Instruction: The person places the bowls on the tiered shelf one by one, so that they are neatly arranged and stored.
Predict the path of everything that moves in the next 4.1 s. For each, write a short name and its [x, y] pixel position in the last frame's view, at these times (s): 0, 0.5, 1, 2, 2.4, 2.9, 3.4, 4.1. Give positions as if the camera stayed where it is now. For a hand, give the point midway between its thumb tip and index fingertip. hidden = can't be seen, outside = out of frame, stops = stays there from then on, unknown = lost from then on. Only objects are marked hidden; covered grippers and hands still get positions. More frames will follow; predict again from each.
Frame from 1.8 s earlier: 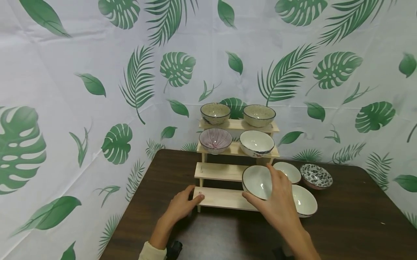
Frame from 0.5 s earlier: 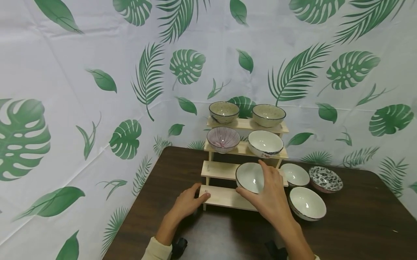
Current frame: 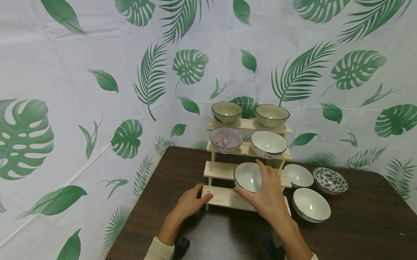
white bowl with dark rim: [250, 178] [247, 178] [239, 176] [230, 171] [228, 169] [226, 168] stops
right hand: [248, 172] [244, 172] [237, 171] [228, 167] [226, 166] [226, 163] [225, 159] [223, 160]

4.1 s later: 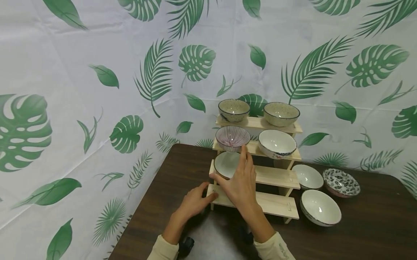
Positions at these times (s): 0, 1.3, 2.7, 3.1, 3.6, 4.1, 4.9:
right hand: [229, 160] [255, 182] [305, 188] [312, 191] [318, 194] [320, 197] [321, 199]

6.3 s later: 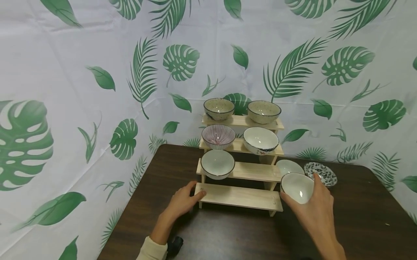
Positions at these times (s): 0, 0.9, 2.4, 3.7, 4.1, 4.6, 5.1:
larger white bowl with brown rim: [299, 189] [289, 179] [273, 176] [263, 173] [262, 172] [262, 170] [261, 168]
right hand: [301, 182] [290, 172] [270, 171] [258, 169] [257, 167] [257, 165] [256, 163]

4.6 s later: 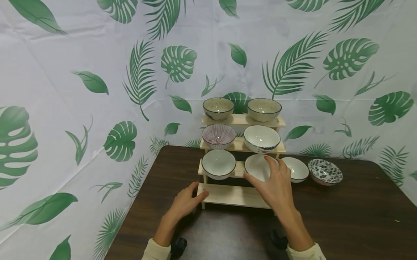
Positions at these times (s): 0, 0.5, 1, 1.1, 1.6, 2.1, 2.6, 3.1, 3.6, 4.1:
right hand: [258, 165] [257, 163] [256, 163] [256, 163] [255, 164] [258, 165] [268, 165] [277, 163] [286, 161] [297, 158]

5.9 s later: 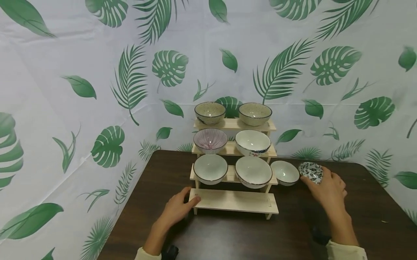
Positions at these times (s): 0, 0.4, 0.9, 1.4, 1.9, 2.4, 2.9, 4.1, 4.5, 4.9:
black and white floral bowl: [315, 173] [315, 173] [315, 173] [315, 174] [315, 174] [314, 173] [315, 175] [312, 180] [305, 183] [302, 188]
right hand: [316, 171] [317, 169] [315, 171] [315, 174] [315, 174] [314, 172] [316, 172] [315, 177] [309, 180] [306, 184]

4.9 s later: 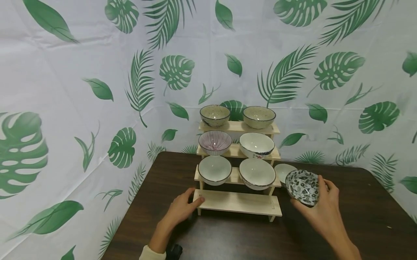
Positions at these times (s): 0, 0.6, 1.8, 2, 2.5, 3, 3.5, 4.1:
black and white floral bowl: [304, 188] [303, 197] [288, 214] [285, 216] [274, 222] [259, 225] [249, 220] [237, 214]
right hand: [309, 186] [305, 195] [289, 213] [286, 216] [275, 220] [259, 224] [248, 219] [237, 215]

